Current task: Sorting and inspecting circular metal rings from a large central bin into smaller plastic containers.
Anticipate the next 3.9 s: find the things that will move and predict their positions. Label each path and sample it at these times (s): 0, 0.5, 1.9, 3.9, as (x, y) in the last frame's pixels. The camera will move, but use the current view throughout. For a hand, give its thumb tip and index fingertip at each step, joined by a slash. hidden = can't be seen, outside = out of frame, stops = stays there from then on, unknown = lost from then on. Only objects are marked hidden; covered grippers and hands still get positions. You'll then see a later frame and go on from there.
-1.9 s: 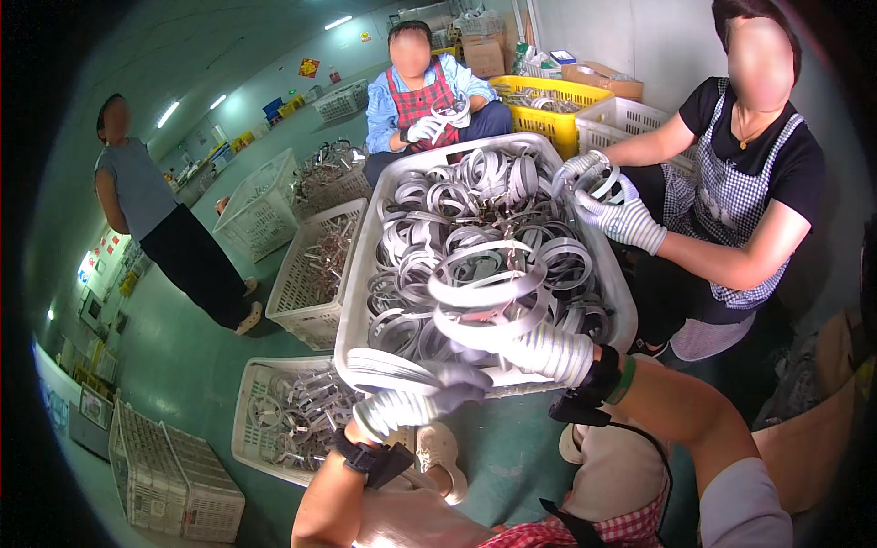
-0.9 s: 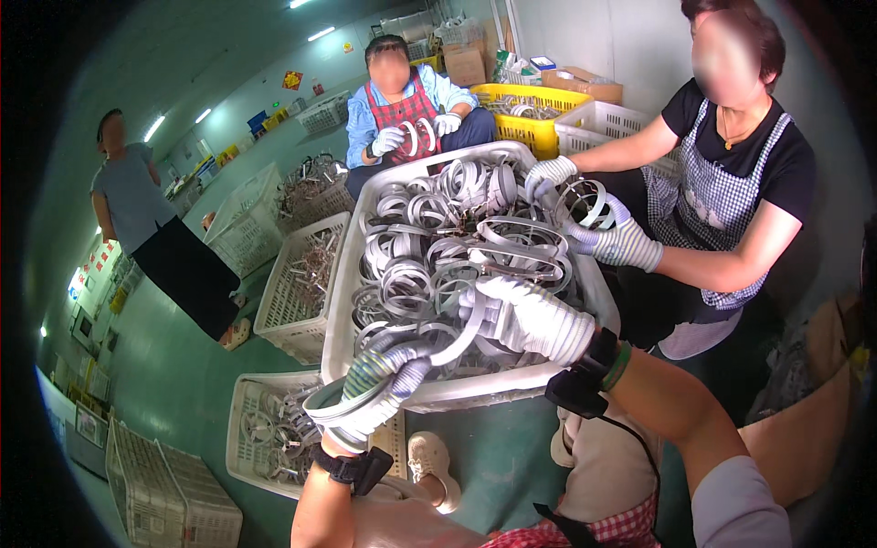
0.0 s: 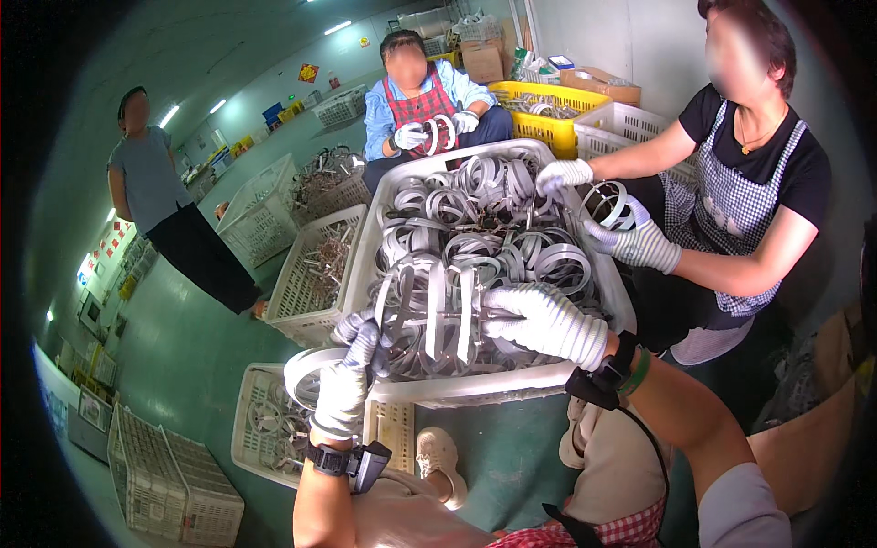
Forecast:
stack of metal rings: (322, 377) (330, 381) (335, 388) (365, 318)
left hand: (373, 327)/(382, 319) (397, 351)/(398, 332) (403, 348)/(399, 328) (400, 348)/(390, 345)
right hand: (492, 328)/(485, 305) (498, 323)/(491, 304) (498, 321)/(493, 330) (493, 287)/(482, 288)

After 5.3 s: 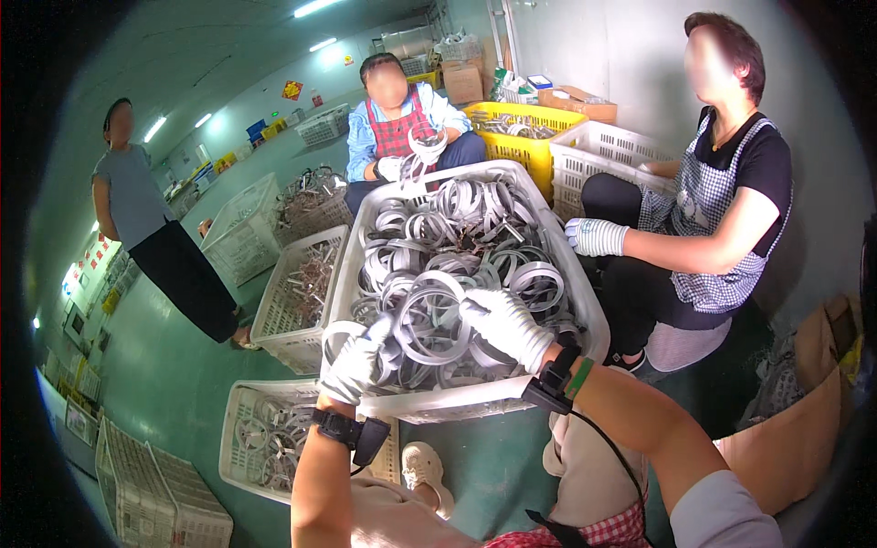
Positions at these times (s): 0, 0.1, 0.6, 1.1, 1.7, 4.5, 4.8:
stack of metal rings: (349, 349) (351, 351) (363, 351) (357, 349) (345, 349) (341, 358) (330, 359)
silver metal ring: (433, 318) (436, 319) (488, 301) hidden hidden hidden hidden
silver metal ring: hidden hidden hidden (424, 356) (432, 323) hidden hidden
metal ring piece with stem: hidden hidden hidden hidden hidden (404, 175) (394, 303)
left hand: (389, 329)/(400, 325) (394, 331)/(404, 330) (411, 337)/(419, 341) (403, 320)/(413, 326) (394, 331)/(402, 321) (372, 355)/(381, 351) (366, 320)/(373, 332)
right hand: (465, 311)/(462, 302) (468, 307)/(465, 299) (495, 274)/(485, 266) (438, 362)/(415, 355) (456, 317)/(441, 315) (431, 181)/(426, 181) (424, 297)/(419, 295)

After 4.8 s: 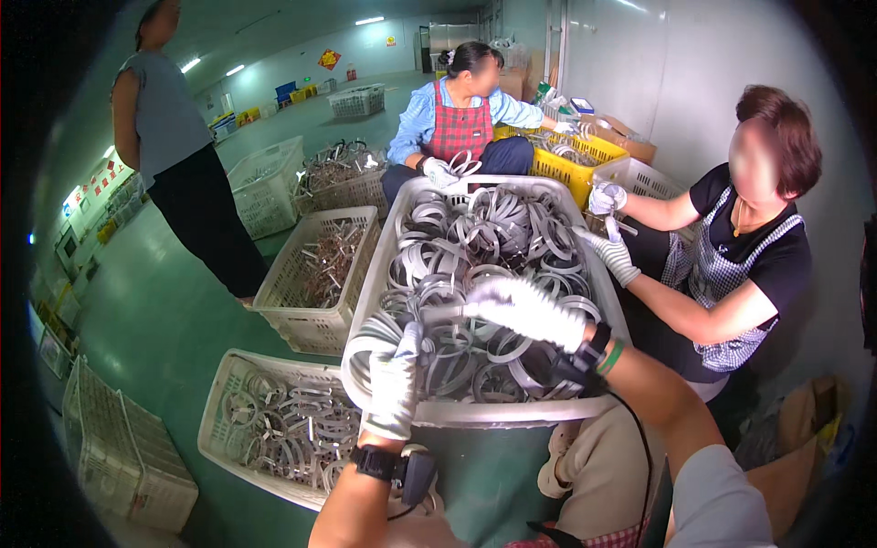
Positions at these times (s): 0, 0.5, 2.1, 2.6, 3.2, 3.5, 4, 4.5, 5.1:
stack of metal rings: (373, 363) (384, 349) (410, 321) (443, 334) (418, 332) (413, 343) (410, 370) (355, 360) hidden
metal rings on a stem: hidden hidden (501, 294) (510, 319) (512, 309) (508, 306) (504, 326) (499, 323) (524, 312)
left hand: (420, 328)/(425, 341) (408, 332)/(407, 338) (430, 337)/(434, 339) (480, 373)/(482, 365) (465, 346)/(470, 338) (440, 348)/(453, 315) (495, 370)/(491, 349) (418, 347)/(420, 352) (90, 428)/(101, 430)
right hand: (479, 312)/(472, 308) (516, 282)/(503, 279) (490, 321)/(468, 299) (500, 341)/(478, 320) (506, 323)/(491, 322) (512, 310)/(501, 305) (541, 297)/(523, 292) (548, 299)/(532, 310) (518, 334)/(519, 342)

